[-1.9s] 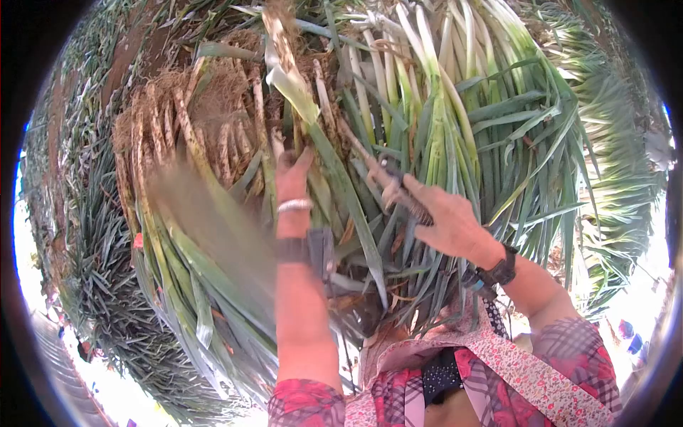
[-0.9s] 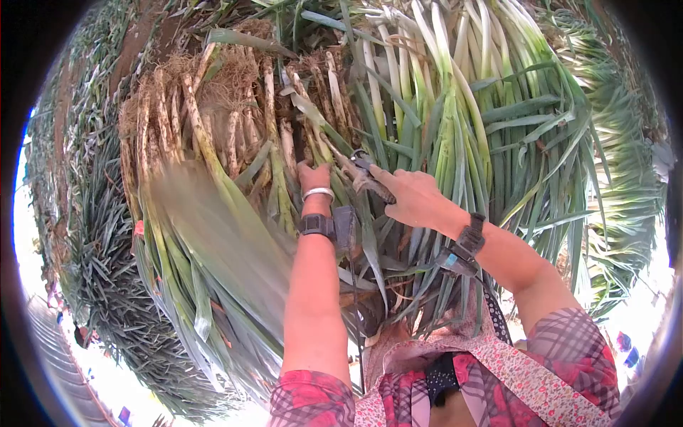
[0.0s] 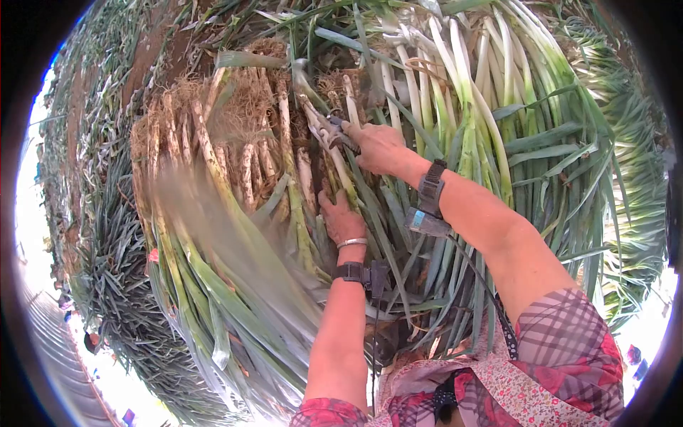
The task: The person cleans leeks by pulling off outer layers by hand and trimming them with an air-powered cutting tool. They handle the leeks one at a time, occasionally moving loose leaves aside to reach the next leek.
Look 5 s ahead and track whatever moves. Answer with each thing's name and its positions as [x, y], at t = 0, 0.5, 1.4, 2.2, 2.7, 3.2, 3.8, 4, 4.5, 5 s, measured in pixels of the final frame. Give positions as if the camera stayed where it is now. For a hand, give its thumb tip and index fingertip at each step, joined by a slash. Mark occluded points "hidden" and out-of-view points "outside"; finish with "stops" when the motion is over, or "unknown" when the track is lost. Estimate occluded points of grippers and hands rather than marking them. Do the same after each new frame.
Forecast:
air-powered cutting tool: [337, 132] [395, 159] [435, 203] [413, 227] [399, 210] [370, 145] [379, 157] [363, 149] [410, 146] [467, 195]
leek with white stalk: [338, 162] [320, 122] [345, 153] [345, 153] [345, 153] [339, 146] [349, 197] [357, 203] [369, 155] hidden
slender leek: hidden hidden hidden hidden hidden [326, 139] [334, 196] [331, 195] [314, 155] hidden
left hand: [344, 211]/[336, 191] [342, 156]/[316, 153] [321, 119]/[301, 110] [359, 196]/[336, 185] [335, 191]/[323, 180] [362, 186]/[343, 184] [373, 250]/[362, 245] [378, 251]/[364, 251] [401, 227]/[398, 209] [529, 303]/[525, 286]
right hand: [366, 152]/[349, 123] [425, 193]/[408, 146] [460, 243]/[451, 194] [446, 261]/[427, 217] [430, 244]/[413, 202] [397, 172]/[384, 136] [408, 189]/[393, 149] [392, 180]/[378, 148] [449, 189]/[427, 137] [506, 231]/[489, 179]

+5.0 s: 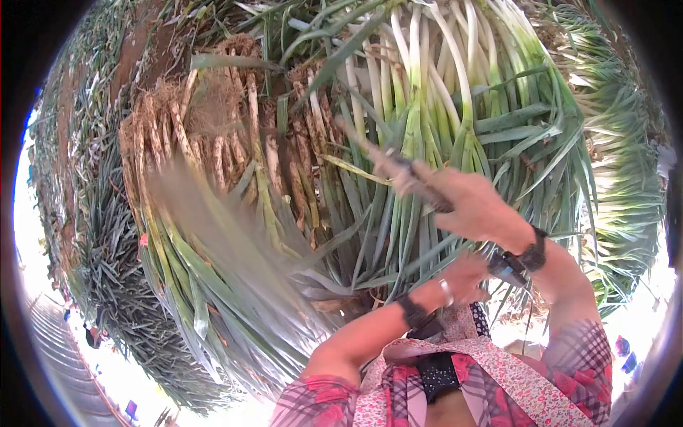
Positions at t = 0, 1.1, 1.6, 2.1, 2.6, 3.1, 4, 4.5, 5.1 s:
air-powered cutting tool: [403, 176] [352, 226] [327, 165] [317, 119] [333, 156] [488, 174] [445, 62] [358, 176] [342, 191]
leek with yellow-tipped leaf: hidden [307, 158] [311, 157] [312, 152] [291, 139] [414, 99] [437, 98] hidden hidden
leek with curved white stalk: hidden [314, 131] [314, 131] [314, 131] [314, 131] [314, 131] [314, 131] [325, 158] [315, 171]
left hand: [484, 284]/[482, 267] [324, 183]/[314, 180] [323, 181]/[314, 181] [325, 182]/[314, 179] [303, 166]/[298, 167] [417, 137]/[407, 127] [444, 152]/[433, 139] [343, 197]/[332, 196] [325, 198]/[317, 195]
right hand: [445, 211]/[425, 160] [381, 252]/[367, 214] [353, 190]/[341, 155] [338, 143]/[329, 109] [367, 182]/[351, 145] [508, 221]/[507, 164] [462, 105]/[453, 65] [391, 203]/[373, 171] [371, 221]/[358, 183]

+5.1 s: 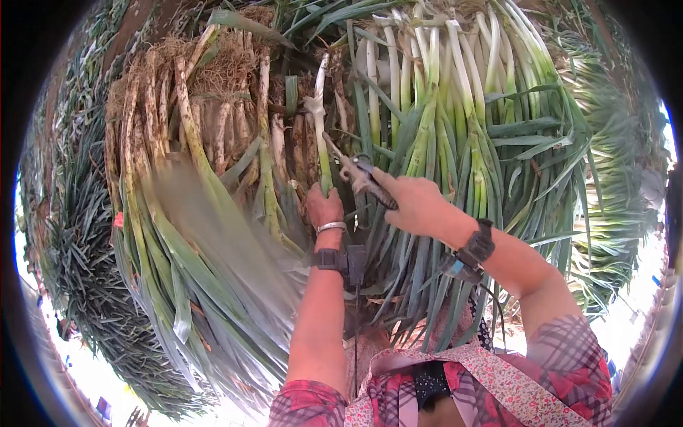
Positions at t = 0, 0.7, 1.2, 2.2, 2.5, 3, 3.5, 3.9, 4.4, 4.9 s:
air-powered cutting tool: [363, 178] [343, 105] [372, 100] [396, 179] [383, 196] [375, 217] [368, 208] [367, 216] [360, 145] [370, 149]
leek with curved white stalk: [323, 158] [328, 166] [325, 146] [471, 127] stops
leek with straight stalk: hidden hidden hidden [342, 152] [336, 155] [325, 160] [324, 162] [324, 162] [330, 164] [339, 175]
left hand: [333, 188]/[323, 184] [337, 202]/[331, 195] [344, 209]/[333, 185] [353, 175]/[346, 174] [345, 184]/[333, 181] [332, 185]/[317, 184] [331, 188]/[321, 184] [337, 185]/[321, 189] [340, 191]/[325, 195] [356, 206]/[334, 206]
right hand: [393, 213]/[381, 172] [364, 135]/[359, 105] [407, 142]/[395, 96] [426, 215]/[413, 176] [411, 231]/[400, 191] [406, 252]/[393, 208] [399, 245]/[387, 200] [397, 249]/[384, 204] [382, 185]/[376, 142] [392, 189]/[388, 145]

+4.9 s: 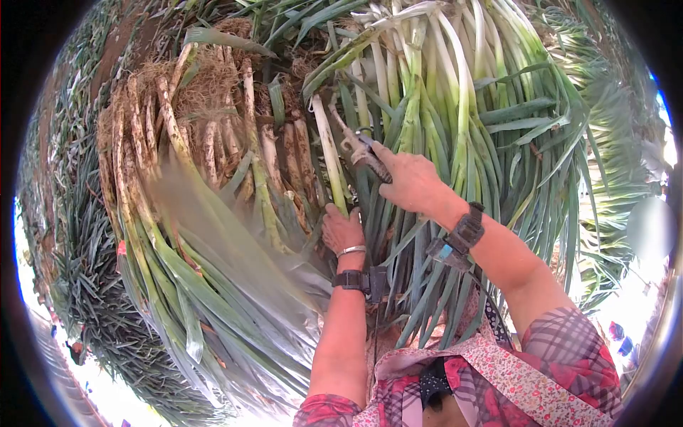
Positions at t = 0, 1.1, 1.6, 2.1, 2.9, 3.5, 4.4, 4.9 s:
air-powered cutting tool: [362, 152] [342, 121] [347, 120] [479, 112] [455, 119] [391, 97] [402, 133] [404, 144]
leek with straight stalk: [335, 179] [332, 187] [324, 190] [421, 105] hidden hidden hidden hidden
bunch of loose leek leaves: hidden hidden hidden hidden [329, 111] [329, 111] [346, 123] [356, 82]
left hand: [355, 210]/[333, 211] [352, 215]/[335, 211] [352, 221]/[342, 211] [445, 157]/[416, 135] [475, 181]/[441, 150] [467, 182]/[439, 149] [372, 141]/[339, 148] [328, 69]/[309, 58]
right hand: [389, 190]/[380, 145] [367, 154]/[358, 113] [380, 154]/[367, 111] [494, 154]/[491, 105] [482, 154]/[469, 112] [418, 138]/[404, 102] [431, 161]/[418, 120] [430, 172]/[416, 136]

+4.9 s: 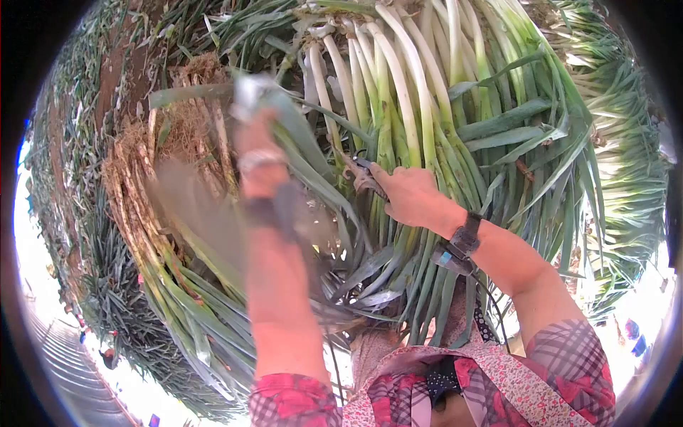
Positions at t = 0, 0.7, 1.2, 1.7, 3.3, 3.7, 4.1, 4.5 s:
air-powered cutting tool: [365, 177] [387, 188] [444, 153] [437, 105] [521, 73] [511, 360] [511, 367] [511, 371]
bunch of loose leek leaves: [293, 133] outside outside outside outside hidden hidden hidden
left hand: [276, 114]/[262, 99] [372, 176]/[363, 164] [443, 206]/[384, 169] unknown
right hand: [394, 204]/[379, 165] [418, 225]/[404, 179] [465, 199]/[463, 145] [460, 145]/[453, 93] [527, 112]/[537, 72] [503, 385]/[524, 345] [496, 398]/[512, 375] [494, 390]/[515, 365]

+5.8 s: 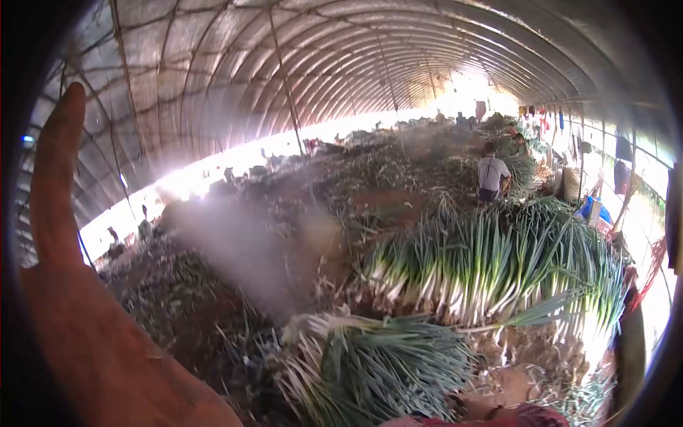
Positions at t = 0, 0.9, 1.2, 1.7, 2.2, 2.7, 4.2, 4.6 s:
right hand: [458, 421]/[462, 403] outside/[446, 417] outside/[452, 412] outside/[446, 412] outside/[449, 420] [417, 419]/[417, 402] [334, 364]/[335, 355] [328, 368]/[327, 356]

